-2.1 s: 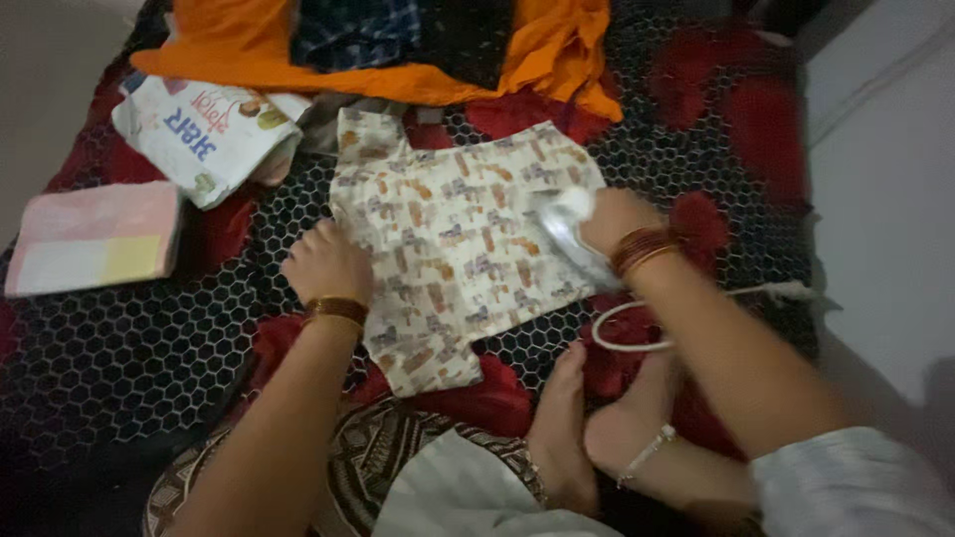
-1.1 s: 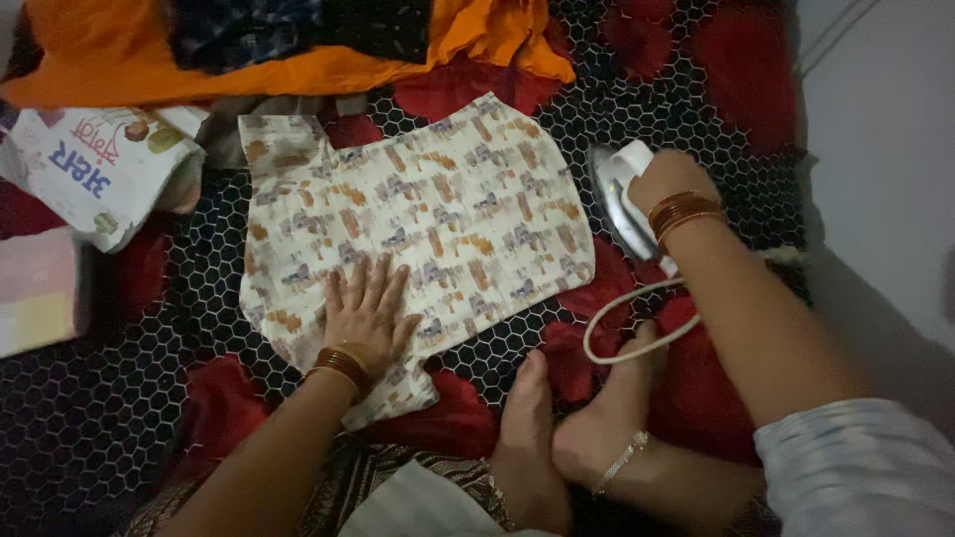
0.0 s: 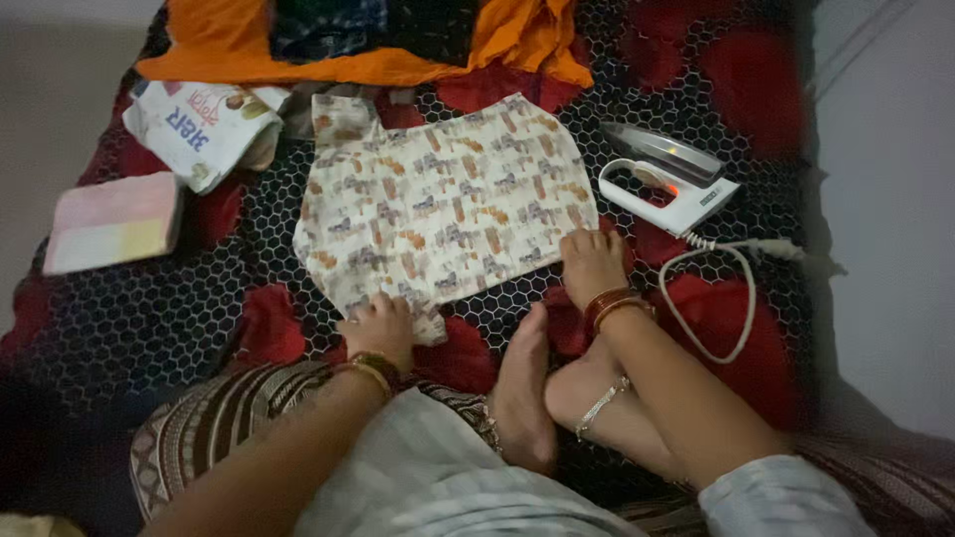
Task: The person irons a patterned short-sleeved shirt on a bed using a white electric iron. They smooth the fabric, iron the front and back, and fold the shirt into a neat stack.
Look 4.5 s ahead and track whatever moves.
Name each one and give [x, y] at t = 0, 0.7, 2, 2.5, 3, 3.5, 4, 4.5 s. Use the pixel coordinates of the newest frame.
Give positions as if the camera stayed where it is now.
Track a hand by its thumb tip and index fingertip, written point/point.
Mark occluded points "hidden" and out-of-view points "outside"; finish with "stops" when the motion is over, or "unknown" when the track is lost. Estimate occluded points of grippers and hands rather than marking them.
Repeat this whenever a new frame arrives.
cream patterned short-sleeved shirt: [440, 209] [424, 180] [437, 181] [441, 191] [438, 197] [441, 197] [439, 197] [448, 201]
left hand: [405, 338]/[391, 302] [309, 208]/[307, 210] [327, 223]/[325, 223] [334, 253]/[328, 258] [340, 236]/[334, 245] [332, 200]/[328, 188] [340, 247]/[312, 251] [330, 291]/[323, 291]
right hand: [573, 262]/[566, 246] [540, 168]/[554, 143] [597, 213]/[596, 185] [589, 213]/[599, 202] [567, 196]/[575, 173] [560, 165]/[560, 155] [525, 221]/[531, 189] [638, 207]/[641, 186]

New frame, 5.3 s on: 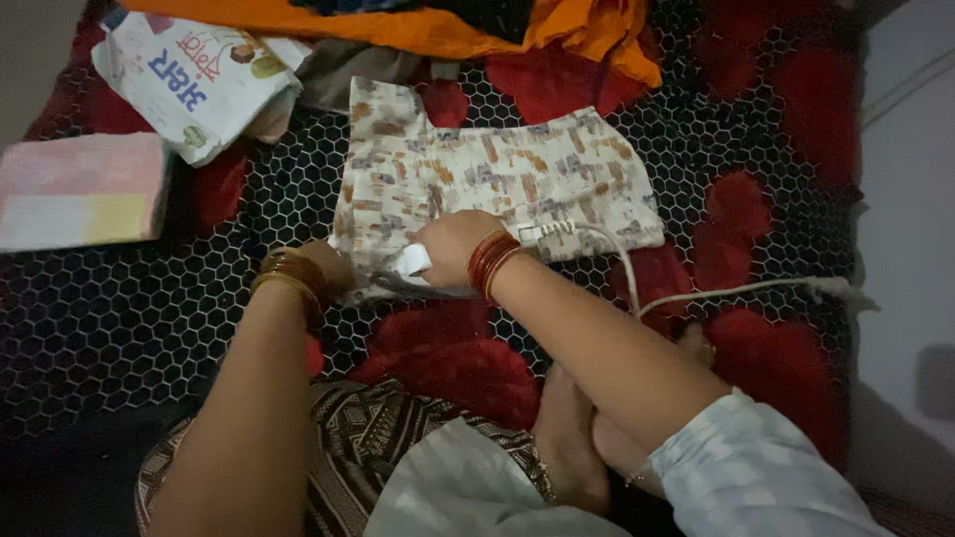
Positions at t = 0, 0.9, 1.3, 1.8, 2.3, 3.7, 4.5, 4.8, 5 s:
white electric iron: [445, 264] [584, 220] [419, 219] [551, 190] [750, 173] [731, 192] stops
cream patterned short-sleeved shirt: [489, 191] [478, 201] [500, 187] [478, 205] [488, 210] [494, 193] [494, 204] stops
left hand: [349, 283]/[344, 276] [353, 272]/[340, 268] [343, 291]/[337, 282] [360, 273]/[344, 280] [369, 221]/[350, 198] [350, 220]/[340, 242] [455, 289]/[444, 248] [440, 297]/[447, 263] [425, 308]/[429, 284]
right hand: [419, 275]/[425, 262] [562, 208]/[584, 192] [397, 215]/[412, 193] [529, 169]/[553, 155] [701, 182]/[725, 162] [435, 300]/[426, 266] [626, 260]/[612, 239] [653, 253]/[648, 246] [652, 276]/[649, 266]

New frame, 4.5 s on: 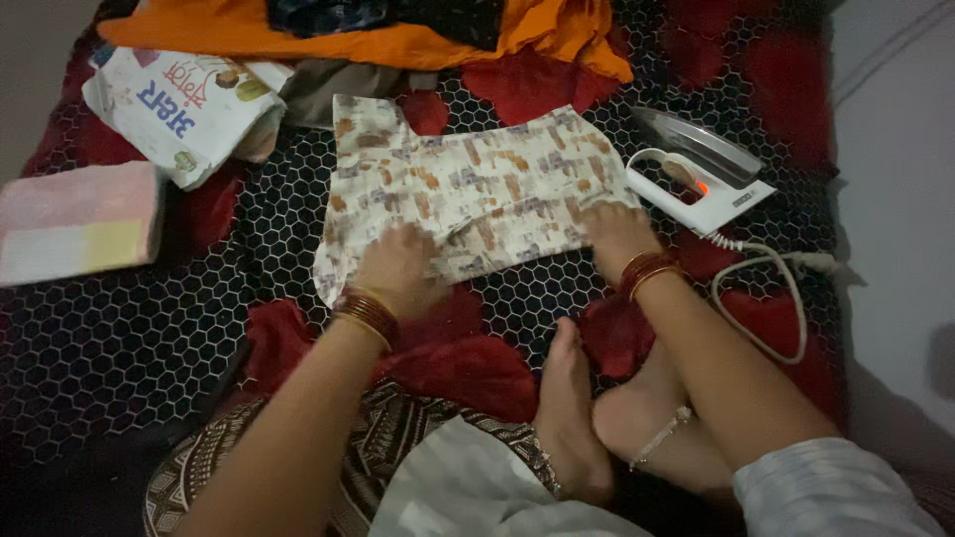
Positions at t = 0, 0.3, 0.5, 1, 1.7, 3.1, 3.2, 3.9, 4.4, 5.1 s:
cream patterned short-sleeved shirt: [470, 201] [473, 203] [469, 208] [478, 211] [473, 266] [480, 297] [479, 296] [473, 288] [469, 292] [444, 239]
left hand: [437, 287]/[423, 248] [423, 297]/[428, 263] [410, 309]/[413, 285] [408, 302]/[396, 265] [355, 237]/[337, 247] [335, 315]/[335, 315] [331, 282]/[332, 278] [347, 253]/[343, 253] [332, 263]/[332, 256] [300, 212]/[281, 205]
right hand: [603, 247]/[588, 228] [629, 238]/[624, 231] [630, 260]/[627, 251] [627, 246]/[624, 236] [590, 234]/[595, 217] [607, 293]/[608, 270] [613, 266]/[617, 260] [603, 225]/[620, 242] [604, 219]/[626, 199] [573, 144]/[592, 118]

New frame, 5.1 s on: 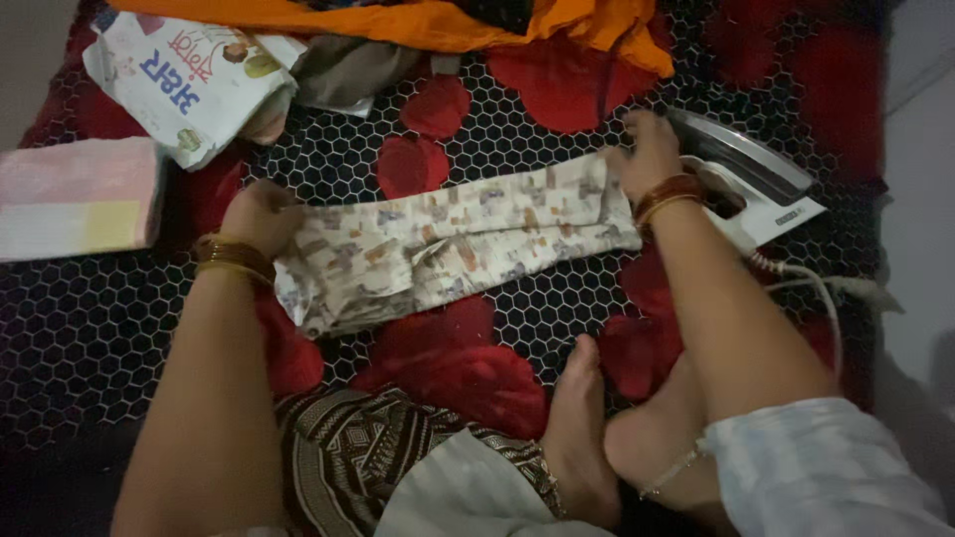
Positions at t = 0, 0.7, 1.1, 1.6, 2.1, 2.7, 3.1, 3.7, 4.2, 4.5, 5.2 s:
left hand: [312, 209]/[293, 199] [308, 267]/[311, 250] [301, 286]/[308, 272] [315, 287]/[320, 272] [334, 285]/[309, 274] [295, 213]/[295, 210] [317, 210]/[320, 234] [336, 222]/[313, 251] [333, 232]/[325, 248] [324, 238]/[330, 239] [317, 290]/[339, 278]
right hand: [602, 151]/[623, 123] [555, 206]/[545, 192] [567, 203]/[560, 191] [445, 286]/[433, 263] [431, 289]/[398, 275] [393, 261]/[388, 249] [390, 192]/[393, 163] [589, 168]/[619, 161] [594, 135]/[618, 110] [559, 226]/[557, 180] [579, 221]/[584, 189]

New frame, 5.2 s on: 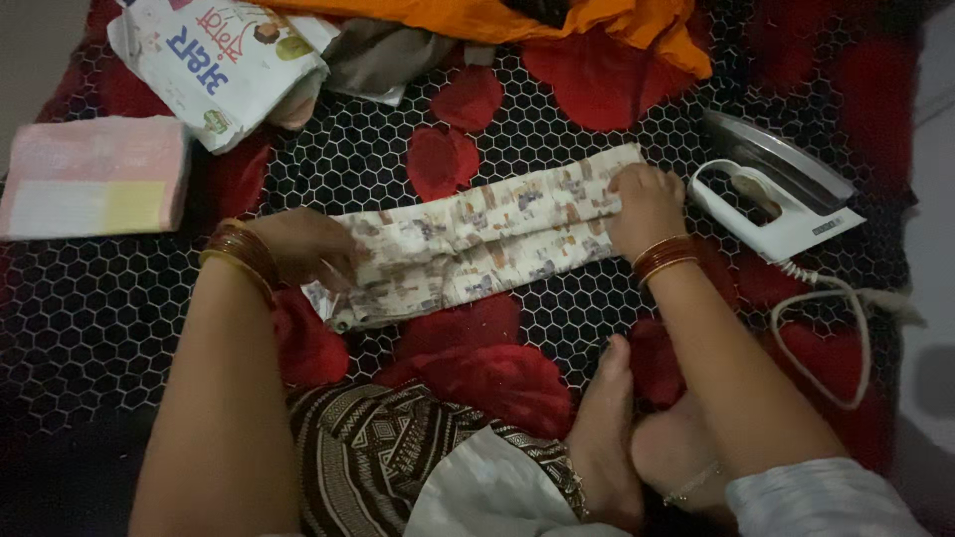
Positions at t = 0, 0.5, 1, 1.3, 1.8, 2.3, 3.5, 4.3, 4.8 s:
white electric iron: [776, 188] [776, 188] [776, 188] [775, 189] [712, 156] [416, 253] [683, 211] [757, 190] [743, 186]
cream patterned short-sleeved shirt: [480, 242] [485, 240] [493, 241] [488, 233] [499, 240] [509, 229] [506, 240] [517, 240] [507, 237]
left hand: [342, 280]/[363, 269] [357, 278]/[354, 275] [379, 215]/[328, 189] [456, 313]/[431, 253] [374, 234]/[367, 224] [319, 171]/[295, 160] [456, 237]/[428, 192] [460, 239]/[433, 195] [527, 296]/[529, 230]
right hand: [606, 224]/[612, 192] [487, 245]/[463, 204] [504, 237]/[501, 208] [700, 219]/[716, 208] [684, 188]/[708, 151] [419, 250]/[425, 235] [696, 186]/[714, 191] [692, 211]/[707, 191] [665, 236]/[662, 230]

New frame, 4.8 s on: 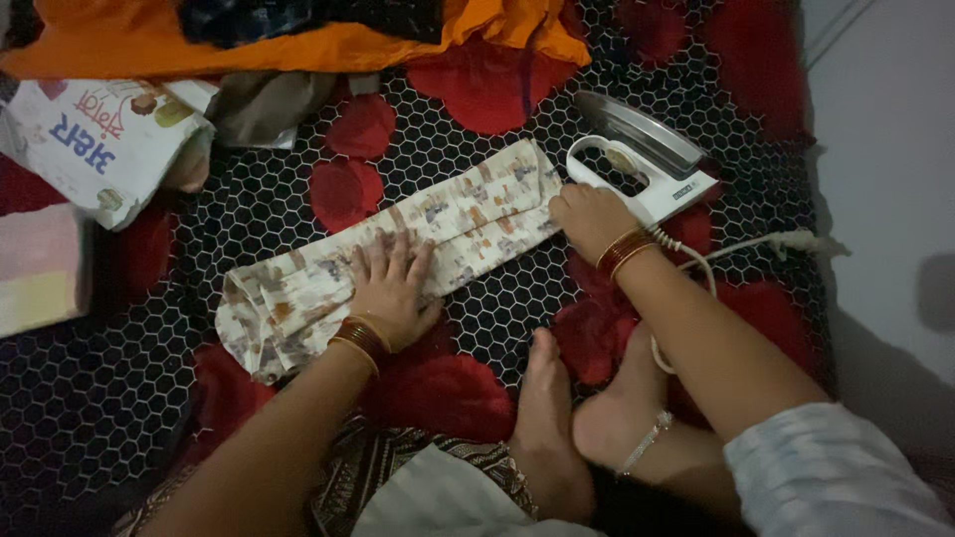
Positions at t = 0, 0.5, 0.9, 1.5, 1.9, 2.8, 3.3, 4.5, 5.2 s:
cream patterned short-sleeved shirt: [400, 251] [400, 256] [388, 257] [373, 260] [303, 277] [298, 292] [294, 288] [322, 284] [324, 285]
left hand: [441, 304]/[429, 238] [450, 304]/[435, 241] [452, 304]/[434, 238] [259, 200]/[281, 201] [174, 217]/[257, 245] [248, 266]/[237, 268] [243, 343]/[237, 318] [275, 296]/[275, 282] [340, 267]/[324, 240]
right hand: [565, 218]/[561, 212] [569, 220]/[586, 208] [510, 180]/[544, 193] [467, 170]/[479, 143] [260, 259]/[279, 298] [313, 286]/[308, 245] [291, 312]/[281, 298] [405, 253]/[436, 198] [586, 189]/[587, 166]

